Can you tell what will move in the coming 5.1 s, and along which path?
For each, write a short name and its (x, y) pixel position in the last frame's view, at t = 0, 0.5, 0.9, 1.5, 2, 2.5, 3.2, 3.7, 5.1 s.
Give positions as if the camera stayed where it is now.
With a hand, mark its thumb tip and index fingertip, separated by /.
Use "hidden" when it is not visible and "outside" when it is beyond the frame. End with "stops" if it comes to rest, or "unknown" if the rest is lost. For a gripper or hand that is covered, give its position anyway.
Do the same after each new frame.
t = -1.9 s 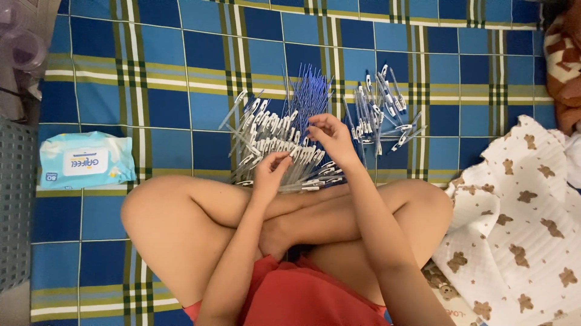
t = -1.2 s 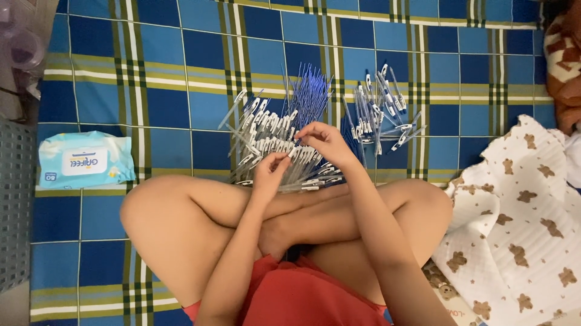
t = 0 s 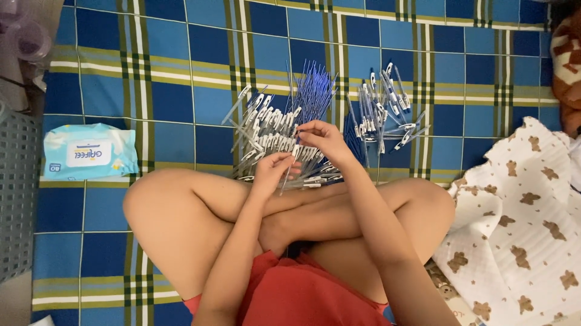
clear pen barrel with white clip: (289, 168) (287, 166) (370, 103) hidden hidden hidden hidden hidden hidden
clear pen barrel with white clip: hidden hidden hidden (303, 174) (290, 162) (292, 163) (290, 161) (291, 157) (297, 178)
thin blue ink refill: hidden hidden hidden hidden hidden (330, 114) (311, 132) (305, 140) hidden
left hand: (295, 157)/(295, 153) (292, 154)/(292, 151) (304, 181)/(303, 175) (305, 176)/(304, 172) (294, 166)/(290, 161) (295, 166)/(292, 162) (293, 164)/(290, 160) (292, 159)/(290, 158) (300, 186)/(298, 177)
right hand: (300, 134)/(296, 128) (293, 136)/(292, 135) (369, 103)/(368, 95) (317, 153)/(324, 154) (316, 132)/(319, 131) (322, 126)/(323, 132) (313, 124)/(308, 129) (307, 131)/(305, 135) (338, 141)/(341, 135)

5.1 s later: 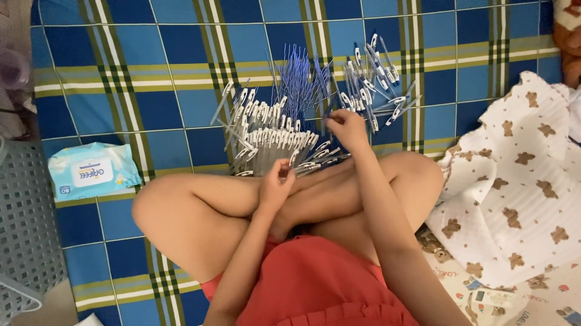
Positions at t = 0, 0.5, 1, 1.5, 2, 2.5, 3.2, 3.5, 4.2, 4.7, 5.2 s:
clear pen barrel with white clip: (290, 165) (288, 159) (291, 157) (293, 158) (293, 159) (372, 101) hidden hidden hidden hidden hidden
blue pen push button: (327, 118) (308, 131) (308, 135) (306, 139) (301, 146) hidden hidden hidden hidden hidden hidden
thin blue ink refill: hidden hidden hidden hidden hidden hidden hidden (316, 93) (313, 131) (313, 134) hidden
right hand: (326, 122)/(329, 116) (311, 132)/(308, 125) (311, 129)/(307, 133) (310, 126)/(305, 138) (298, 143)/(298, 150) (366, 103)/(373, 100) (308, 96)/(315, 90) (310, 103)/(324, 86) (311, 133)/(325, 102) (311, 135)/(328, 107) (296, 152)/(291, 144)

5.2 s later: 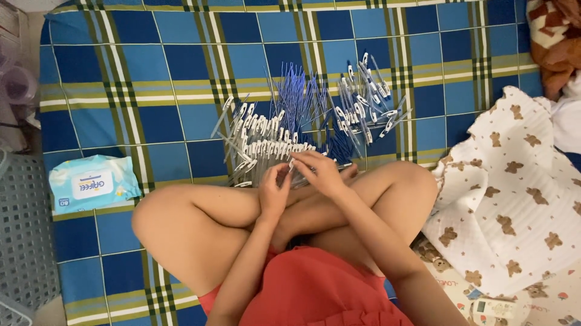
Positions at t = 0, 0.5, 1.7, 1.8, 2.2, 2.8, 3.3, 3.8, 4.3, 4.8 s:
clear pen barrel with white clip: (288, 169) (279, 166) (284, 165) (285, 166) (289, 165) (289, 166) (376, 104) hidden hidden hidden
clear pen barrel with white clip: hidden hidden hidden hidden hidden hidden hidden (300, 181) (296, 170) (294, 170)
blue pen push button: hidden (326, 121) (304, 144) (304, 145) (301, 145) (297, 152) hidden hidden hidden hidden
thin blue ink refill: hidden hidden hidden hidden hidden hidden hidden hidden (327, 99) (332, 118)
left hand: (289, 172)/(287, 165) (279, 167)/(281, 153) (288, 168)/(287, 153) (288, 168)/(287, 153) (288, 170)/(291, 157) (290, 170)/(291, 157) (299, 179)/(297, 164) (299, 184)/(297, 180) (296, 173)/(298, 167) (295, 172)/(293, 167)
right hand: (294, 162)/(289, 155) (325, 121)/(328, 121) (310, 145)/(305, 142) (308, 143)/(305, 142) (307, 139)/(299, 141) (295, 152)/(290, 152) (371, 106)/(376, 103) (340, 99)/(341, 96) (331, 104)/(334, 95) (333, 113)/(340, 102)

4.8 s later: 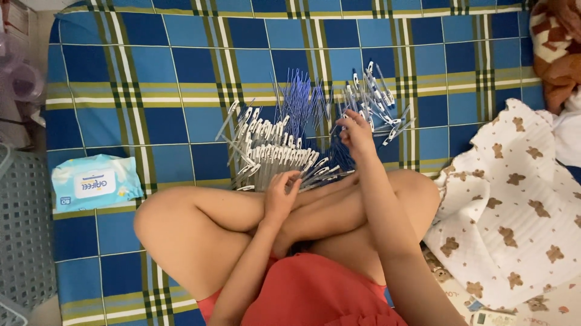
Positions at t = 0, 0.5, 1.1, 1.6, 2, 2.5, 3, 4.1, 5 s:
clear pen barrel with white clip: (299, 177) (299, 176) (300, 175) (296, 174) (295, 175) (297, 172) (297, 172) (298, 170) (357, 111)
thin blue ink refill: (338, 126) (322, 141) (316, 148) hidden hidden hidden hidden hidden hidden
blue pen push button: hidden hidden hidden hidden (307, 141) (308, 146) (309, 147) (306, 153) hidden
right hand: (339, 121)/(346, 110) (322, 142)/(330, 118) (315, 150)/(326, 122) (308, 138)/(306, 142) (306, 140)/(308, 139) (309, 144)/(309, 129) (308, 146)/(308, 141) (306, 150)/(304, 148) (351, 110)/(351, 104)

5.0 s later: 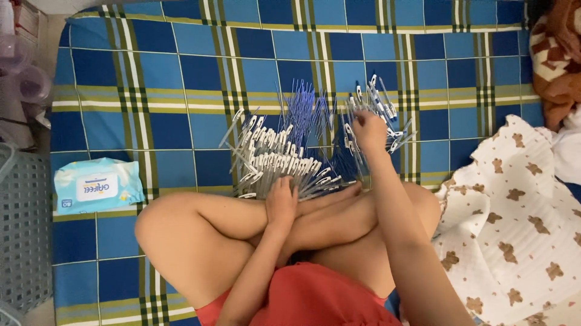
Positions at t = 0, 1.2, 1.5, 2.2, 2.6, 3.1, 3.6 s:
thin blue ink refill: hidden (324, 141) (322, 144) (306, 159) hidden hidden hidden
right hand: (354, 121)/(354, 115) (320, 141)/(319, 144) (319, 143)/(319, 146) (305, 158)/(307, 158) (311, 153)/(314, 151) (307, 161)/(308, 156) (302, 161)/(305, 161)

